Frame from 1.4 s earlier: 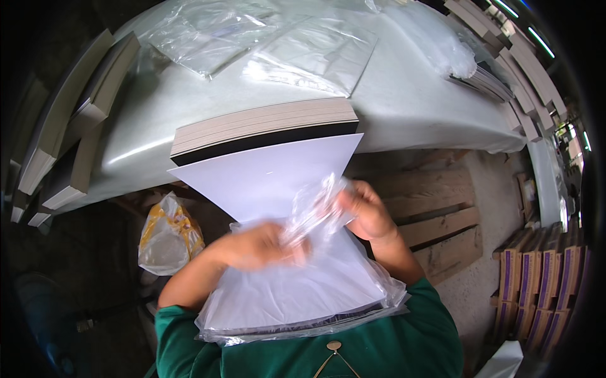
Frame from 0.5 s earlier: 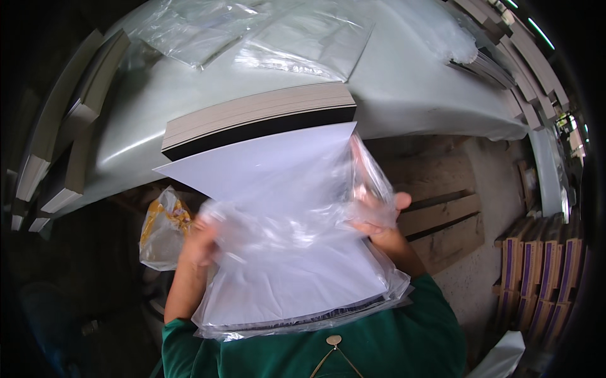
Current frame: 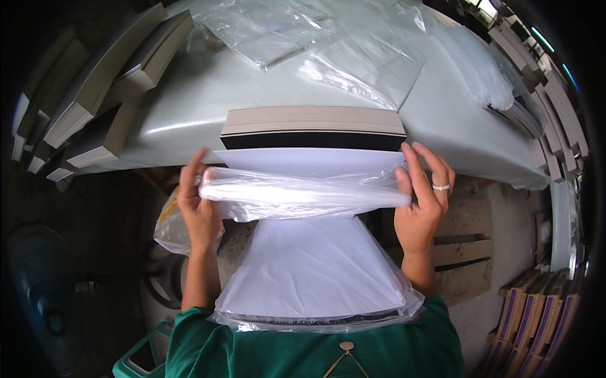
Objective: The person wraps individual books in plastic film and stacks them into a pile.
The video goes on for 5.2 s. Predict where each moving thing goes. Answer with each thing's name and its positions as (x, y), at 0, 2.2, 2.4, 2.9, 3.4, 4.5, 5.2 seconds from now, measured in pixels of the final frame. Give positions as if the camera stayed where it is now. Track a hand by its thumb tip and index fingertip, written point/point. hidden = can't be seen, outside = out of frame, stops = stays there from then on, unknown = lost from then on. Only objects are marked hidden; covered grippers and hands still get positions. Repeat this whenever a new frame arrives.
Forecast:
clear plastic sleeve: (305, 192) (326, 272) (322, 264) (345, 220) hidden hidden hidden
black and white board: (308, 163) (311, 265) (308, 257) (327, 218) hidden hidden hidden
crumpled bunch of clear plastic: hidden (354, 225) (354, 225) (354, 225) (354, 225) (348, 275) (335, 285)
left hand: (215, 172)/(205, 152) (263, 304)/(269, 279) (264, 277)/(261, 263) (307, 204)/(298, 201) unknown
right hand: (404, 169)/(405, 150) (342, 224)/(341, 222) (349, 211)/(344, 211) (353, 244)/(356, 241) (346, 225)/(351, 216) (362, 292)/(359, 288) (328, 277)/(330, 276)

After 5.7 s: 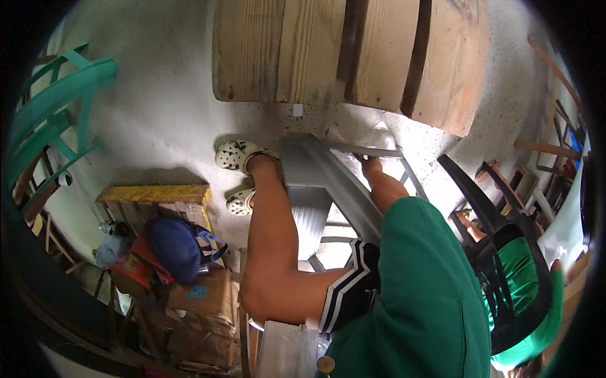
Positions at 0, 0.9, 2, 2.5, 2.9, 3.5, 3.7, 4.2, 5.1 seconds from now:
crumpled bunch of clear plastic: (365, 142) (367, 162) (343, 281) hidden outside stops
black and white board: outside outside outside outside outside outside (251, 360) (248, 355) outside
right hand: (364, 160)/(356, 150) (374, 172)/(352, 172) (374, 341)/(362, 344) unknown

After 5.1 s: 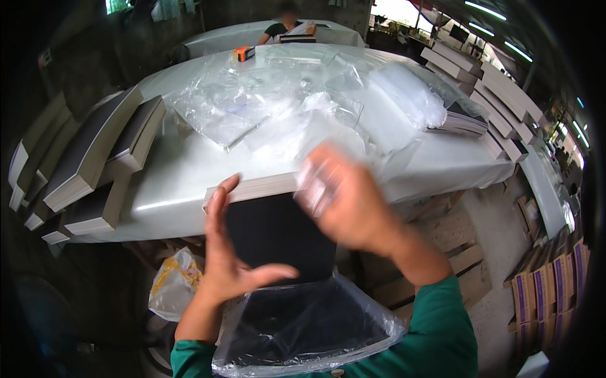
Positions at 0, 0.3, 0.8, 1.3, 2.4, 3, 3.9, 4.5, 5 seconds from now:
clear plastic sleeve: (327, 161) (350, 252) (275, 261) (282, 252) (285, 250) (283, 247) (257, 240) (296, 285) (302, 319)
black and white board: (279, 236) (279, 236) (279, 236) (279, 236) (279, 236) (279, 236) (246, 270) (298, 285) (302, 319)
left hand: (292, 261)/(238, 191) (263, 264)/(271, 263) (236, 242)/(243, 241) (248, 219)/(272, 212) (287, 241)/(285, 244) (229, 241)/(244, 254) (201, 251)/(205, 215) (242, 281)/(245, 280) (258, 280)/(254, 268)
right hand: (311, 189)/(314, 171) (388, 224)/(377, 209) (368, 239)/(361, 229) (300, 241)/(299, 220) (308, 238)/(303, 238) (345, 243)/(340, 249) (354, 205)/(337, 189) (348, 273)/(343, 270) (322, 267)/(325, 246)

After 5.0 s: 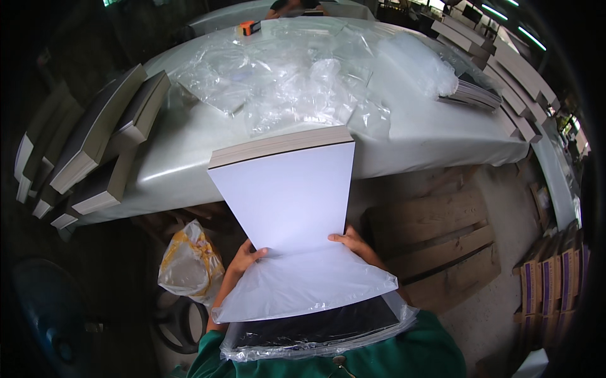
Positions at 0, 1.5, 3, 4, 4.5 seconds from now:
clear plastic sleeve: hidden (342, 92) (326, 215) (331, 214) (355, 222)
black and white board: (289, 198) (288, 178) stops
left hand: (264, 250)/(262, 239) (319, 205)/(251, 120) (309, 204)/(305, 204) (311, 203)/(309, 212) (299, 251)/(303, 257)
right hand: (331, 237)/(334, 216) (431, 130)/(396, 127) (339, 185)/(334, 190) (348, 188)/(334, 198) (390, 205)/(374, 194)

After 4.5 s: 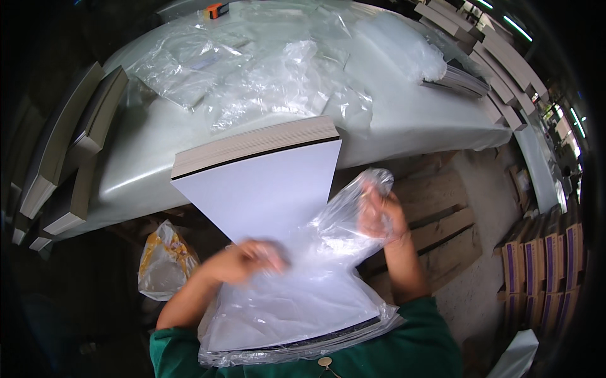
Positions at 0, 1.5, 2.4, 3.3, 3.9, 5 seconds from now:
clear plastic sleeve: (336, 227) (280, 270) (288, 311) stops
black and white board: (265, 194) (282, 271) (288, 311) stops
clear plastic sleeve: hidden hidden (276, 211) (267, 228) (268, 230) (281, 225)
left hand: (277, 261)/(282, 266) (222, 259)/(228, 252) (280, 233)/(268, 225) (246, 229)/(237, 232) (236, 218)/(243, 224) (218, 241)/(236, 233)
right hand: (375, 208)/(357, 195) (356, 228)/(343, 215) (286, 196)/(247, 179) (260, 221)/(254, 215) (261, 203)/(265, 214) (342, 196)/(325, 212)

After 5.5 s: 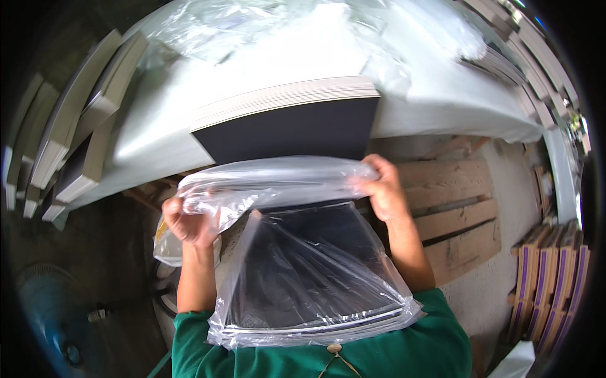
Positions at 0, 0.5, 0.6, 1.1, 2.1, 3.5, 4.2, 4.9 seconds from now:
clear plastic sleeve: (275, 186) (307, 233) (302, 237) (312, 260) (307, 276) stops
black and white board: (289, 137) (304, 211) (301, 228) (312, 260) (307, 276) stops
clear plastic sleeve: hidden hidden hidden hidden (330, 26) (301, 190) (294, 196) (273, 191)
left hand: (178, 204)/(198, 189) (214, 243)/(221, 235) (217, 242)/(224, 233) (253, 213)/(255, 210) (211, 225)/(190, 133) (290, 169)/(291, 176) (224, 197)/(235, 196) (189, 218)/(195, 200)
right hand: (364, 183)/(364, 162) (403, 183)/(404, 176) (407, 197)/(407, 183) (350, 198)/(348, 193) (365, 32)/(356, 25) (318, 163)/(315, 166) (379, 178)/(374, 177) (373, 161)/(379, 138)

